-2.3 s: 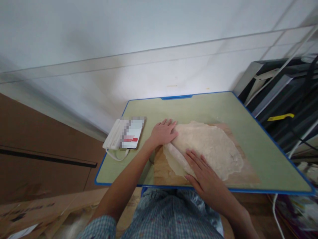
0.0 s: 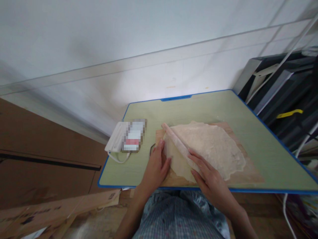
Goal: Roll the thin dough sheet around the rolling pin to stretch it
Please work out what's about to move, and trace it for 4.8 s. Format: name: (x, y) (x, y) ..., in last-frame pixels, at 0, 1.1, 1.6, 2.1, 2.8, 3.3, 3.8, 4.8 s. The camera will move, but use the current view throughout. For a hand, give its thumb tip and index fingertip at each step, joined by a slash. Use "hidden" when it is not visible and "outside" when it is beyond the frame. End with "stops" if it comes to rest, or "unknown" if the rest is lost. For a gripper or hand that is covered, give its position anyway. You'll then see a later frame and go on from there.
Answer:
wooden rolling pin: (181, 147) (176, 152) (180, 153) (184, 144) (182, 147) (182, 145) (181, 147) (181, 148)
left hand: (169, 158)/(166, 142) (160, 155)/(154, 138) (168, 143)/(169, 133) (180, 128)/(178, 122) (175, 131)/(173, 124) (175, 128)/(174, 126) (171, 132)/(171, 129) (171, 132)/(171, 130)
right hand: (195, 171)/(187, 156) (194, 173)/(186, 158) (195, 161)/(191, 150) (198, 150)/(194, 142) (193, 155)/(192, 145) stops

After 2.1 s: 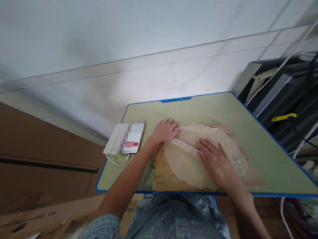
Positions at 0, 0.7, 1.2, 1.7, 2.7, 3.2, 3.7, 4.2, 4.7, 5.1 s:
wooden rolling pin: (185, 146) (183, 149) (182, 148) (182, 150) (182, 151) (183, 148) (182, 151) stops
left hand: (180, 130)/(178, 124) (175, 133)/(174, 126) (176, 131)/(174, 127) (171, 134)/(171, 131) (171, 134)/(171, 132) (174, 131)/(173, 129) (172, 134)/(171, 131) (168, 138)/(169, 132) stops
right hand: (200, 153)/(195, 145) (194, 158)/(193, 148) (194, 159)/(193, 149) stops

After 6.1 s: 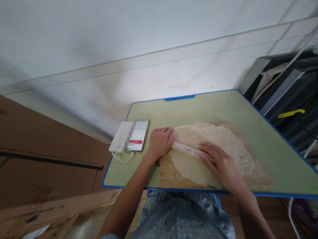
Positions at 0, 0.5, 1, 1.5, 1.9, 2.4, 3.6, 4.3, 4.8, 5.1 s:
wooden rolling pin: (187, 149) (187, 149) (187, 149) (187, 149) (187, 149) (187, 150) (186, 150) (185, 152) (185, 154) (186, 156)
left hand: (173, 134)/(173, 130) (174, 133)/(175, 130) (174, 134)/(174, 130) (173, 133)/(174, 130) (174, 134)/(174, 130) (172, 136)/(173, 131) (171, 137)/(172, 131) (169, 141)/(170, 135) (168, 145)/(170, 138) (163, 145)/(167, 145)
right hand: (201, 156)/(198, 148) (201, 157)/(198, 148) (202, 156)/(198, 148) (201, 156)/(198, 148) (202, 156)/(198, 149) (202, 155)/(198, 149) (202, 156)/(197, 150) (202, 157)/(198, 149) (202, 157)/(198, 150) (200, 164)/(198, 157)

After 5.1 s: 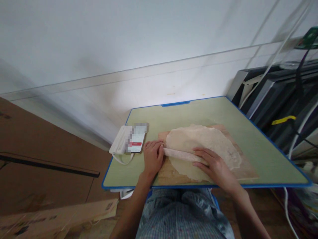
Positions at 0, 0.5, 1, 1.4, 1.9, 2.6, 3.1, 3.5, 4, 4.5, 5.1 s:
wooden rolling pin: (182, 155) (180, 153) (179, 147) (180, 153) (179, 158) (181, 156) (189, 154) (189, 154) (190, 155) (187, 158) (186, 157)
left hand: (161, 146)/(165, 146) (160, 146)/(164, 147) (160, 146)/(164, 144) (161, 146)/(165, 145) (160, 146)/(165, 146) (161, 147)/(165, 146) (169, 148)/(173, 142) (174, 141)/(174, 134) (172, 144)/(172, 135) (171, 148)/(169, 137) (171, 145)/(169, 137)
right hand: (194, 162)/(193, 155) (196, 155)/(191, 146) (193, 142)/(189, 133) (194, 155)/(191, 141) (194, 174)/(195, 153) (200, 167)/(195, 156) (211, 159)/(207, 144) (202, 154)/(198, 141) (204, 151)/(200, 139) (201, 152)/(201, 139) (198, 146)/(197, 137)

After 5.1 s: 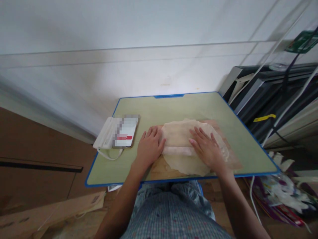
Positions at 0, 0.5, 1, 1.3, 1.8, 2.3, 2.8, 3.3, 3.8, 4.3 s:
wooden rolling pin: (178, 151) (177, 157) (178, 160) (177, 152) (179, 159) (179, 156) (178, 155) (178, 155) (179, 158) (178, 155)
left hand: (163, 140)/(161, 131) (161, 149)/(161, 140) (160, 155)/(161, 144) (161, 142)/(160, 134) (161, 154)/(161, 144) (161, 148)/(161, 139) (161, 146)/(161, 138) (160, 147)/(160, 139) (159, 150)/(161, 141) (159, 147)/(160, 139)
right hand: (191, 141)/(189, 132) (191, 149)/(189, 141) (193, 157)/(189, 148) (191, 143)/(189, 135) (194, 152)/(191, 144) (195, 150)/(190, 142) (194, 147)/(190, 141) (194, 147)/(190, 140) (195, 152)/(191, 144) (194, 146)/(190, 140)

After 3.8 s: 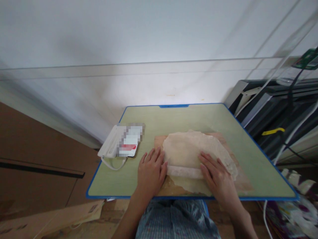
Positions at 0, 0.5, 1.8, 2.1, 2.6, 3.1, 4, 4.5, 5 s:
left hand: (163, 162)/(165, 152) (164, 159)/(165, 150) (165, 160)/(166, 150) (164, 169)/(166, 155) (164, 165)/(165, 152) (165, 157)/(163, 147) stops
right hand: (202, 167)/(197, 158) (200, 161)/(196, 153) (202, 161)/(198, 153) (204, 170)/(201, 157) (202, 168)/(198, 156) (199, 160)/(197, 151) stops

